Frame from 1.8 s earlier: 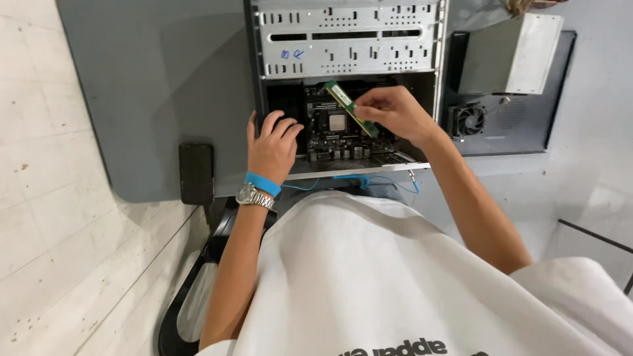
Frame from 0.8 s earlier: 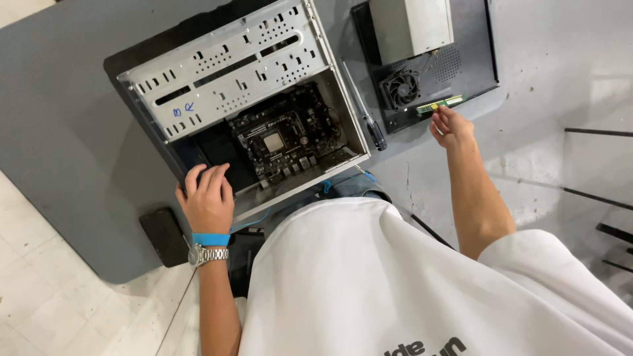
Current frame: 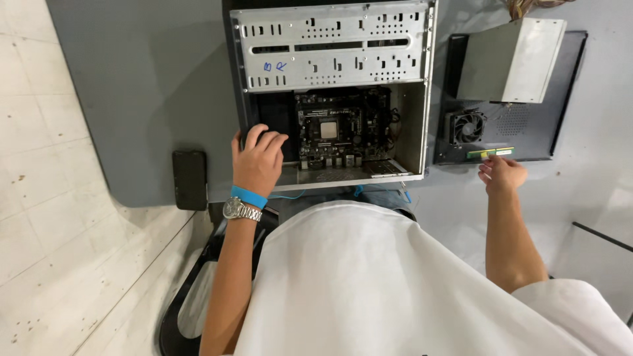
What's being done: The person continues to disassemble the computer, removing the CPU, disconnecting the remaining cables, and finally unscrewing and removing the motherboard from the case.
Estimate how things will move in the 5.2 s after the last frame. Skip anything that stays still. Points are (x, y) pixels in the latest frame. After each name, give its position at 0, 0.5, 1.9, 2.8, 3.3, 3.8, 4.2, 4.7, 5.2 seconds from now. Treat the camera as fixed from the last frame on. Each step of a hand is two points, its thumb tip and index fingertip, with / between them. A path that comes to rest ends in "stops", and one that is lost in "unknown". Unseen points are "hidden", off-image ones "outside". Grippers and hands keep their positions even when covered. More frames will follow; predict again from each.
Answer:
right hand: (490, 159)/(496, 163) (421, 155)/(426, 146) (372, 132)/(375, 128) (366, 161)/(363, 156) (367, 163)/(364, 160) (367, 166)/(364, 161) (365, 166)/(362, 160) (368, 161)/(365, 157) (355, 131)/(351, 126)

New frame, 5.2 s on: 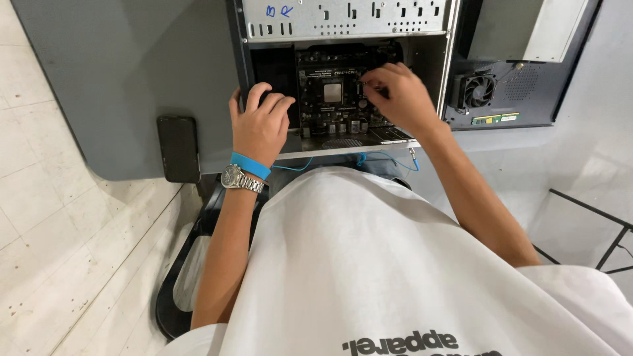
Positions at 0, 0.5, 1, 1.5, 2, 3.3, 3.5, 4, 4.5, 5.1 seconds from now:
square silver CPU: (332, 93) (332, 93) (332, 93) (332, 93) (332, 93) (332, 93) (332, 93) (332, 96) (336, 99) (377, 98)
left hand: (283, 112)/(293, 106) (288, 112)/(298, 108) (323, 123)/(330, 110) (319, 129)/(323, 121) (314, 128)/(328, 114) (310, 102)/(316, 84) (301, 114)/(311, 102) (294, 114)/(305, 108) stops
right hand: (368, 92)/(364, 86) (347, 118)/(341, 82) (345, 116)/(342, 82) (342, 116)/(340, 82) (344, 91)/(346, 92) (340, 103)/(333, 90) (338, 107)/(330, 93) (337, 112)/(335, 85) (340, 115)/(336, 86) (379, 117)/(382, 90)

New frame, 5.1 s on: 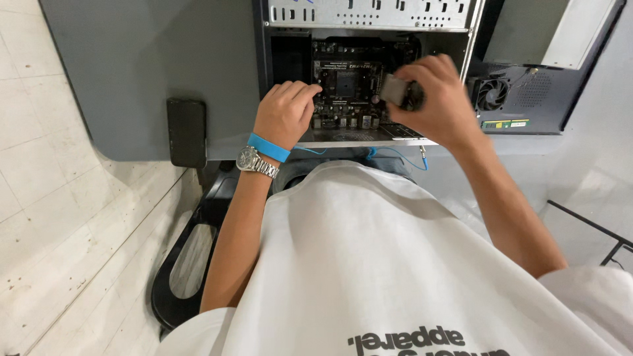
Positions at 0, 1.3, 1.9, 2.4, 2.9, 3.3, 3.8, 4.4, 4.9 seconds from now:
square silver CPU: (394, 90) (509, 112) (504, 111) stops
left hand: (310, 100)/(320, 94) (308, 102)/(318, 100) (306, 99)/(318, 97) (308, 99)/(318, 97) (306, 98)/(317, 96) (308, 97)/(320, 96) (307, 102)/(318, 99) (353, 122)/(362, 109) (356, 121)/(356, 121)
right hand: (395, 109)/(400, 82) (500, 123)/(514, 105) (508, 135)/(519, 118) (497, 132)/(503, 121) (527, 128)/(522, 123) (435, 116)/(433, 108) (380, 114)/(380, 104) (374, 115)/(373, 104) (375, 116)/(375, 105)

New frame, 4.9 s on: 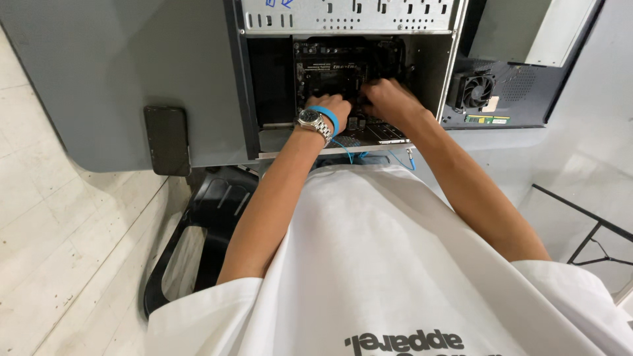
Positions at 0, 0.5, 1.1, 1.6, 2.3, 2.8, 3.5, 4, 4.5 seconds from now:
left hand: (344, 121)/(344, 120) (342, 122)/(348, 114) (341, 123)/(348, 116) (340, 125)/(348, 117) (340, 125)/(345, 121) (344, 126)/(346, 122) (347, 132)/(353, 117) (347, 130)/(355, 114) (349, 128)/(356, 110)
right hand: (363, 114)/(363, 102) (360, 111)/(360, 100) (361, 114)/(362, 103) (367, 110)/(362, 108) (373, 101)/(364, 100) (373, 103)/(365, 99) (363, 120)/(362, 107) (371, 114)/(360, 100) (367, 114)/(364, 111)

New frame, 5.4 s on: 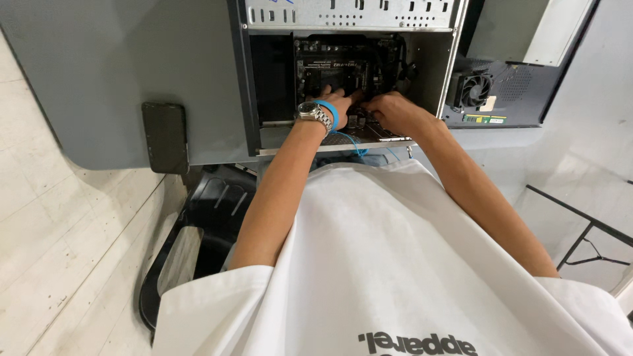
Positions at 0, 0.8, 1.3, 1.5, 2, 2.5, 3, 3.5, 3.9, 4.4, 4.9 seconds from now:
silver coin cell battery: hidden hidden hidden hidden hidden hidden hidden (496, 132) (463, 170) hidden hidden
left hand: (346, 119)/(359, 101) (356, 99)/(359, 102) (329, 93)/(334, 83) (293, 99)/(305, 91) (295, 106)/(306, 101) (295, 107)/(307, 102) (291, 105)/(304, 100) (288, 107)/(301, 104) (296, 108)/(308, 103) (295, 109)/(308, 108) (325, 165)/(341, 158)
right hand: (371, 118)/(363, 120) (371, 121)/(365, 122) (362, 109)/(361, 97) (363, 106)/(360, 101) (362, 111)/(351, 104) (359, 103)/(354, 103) (465, 114)/(470, 112) (493, 135)/(503, 125) (467, 169)/(465, 170) (355, 237)/(357, 230) (346, 236)/(353, 230)

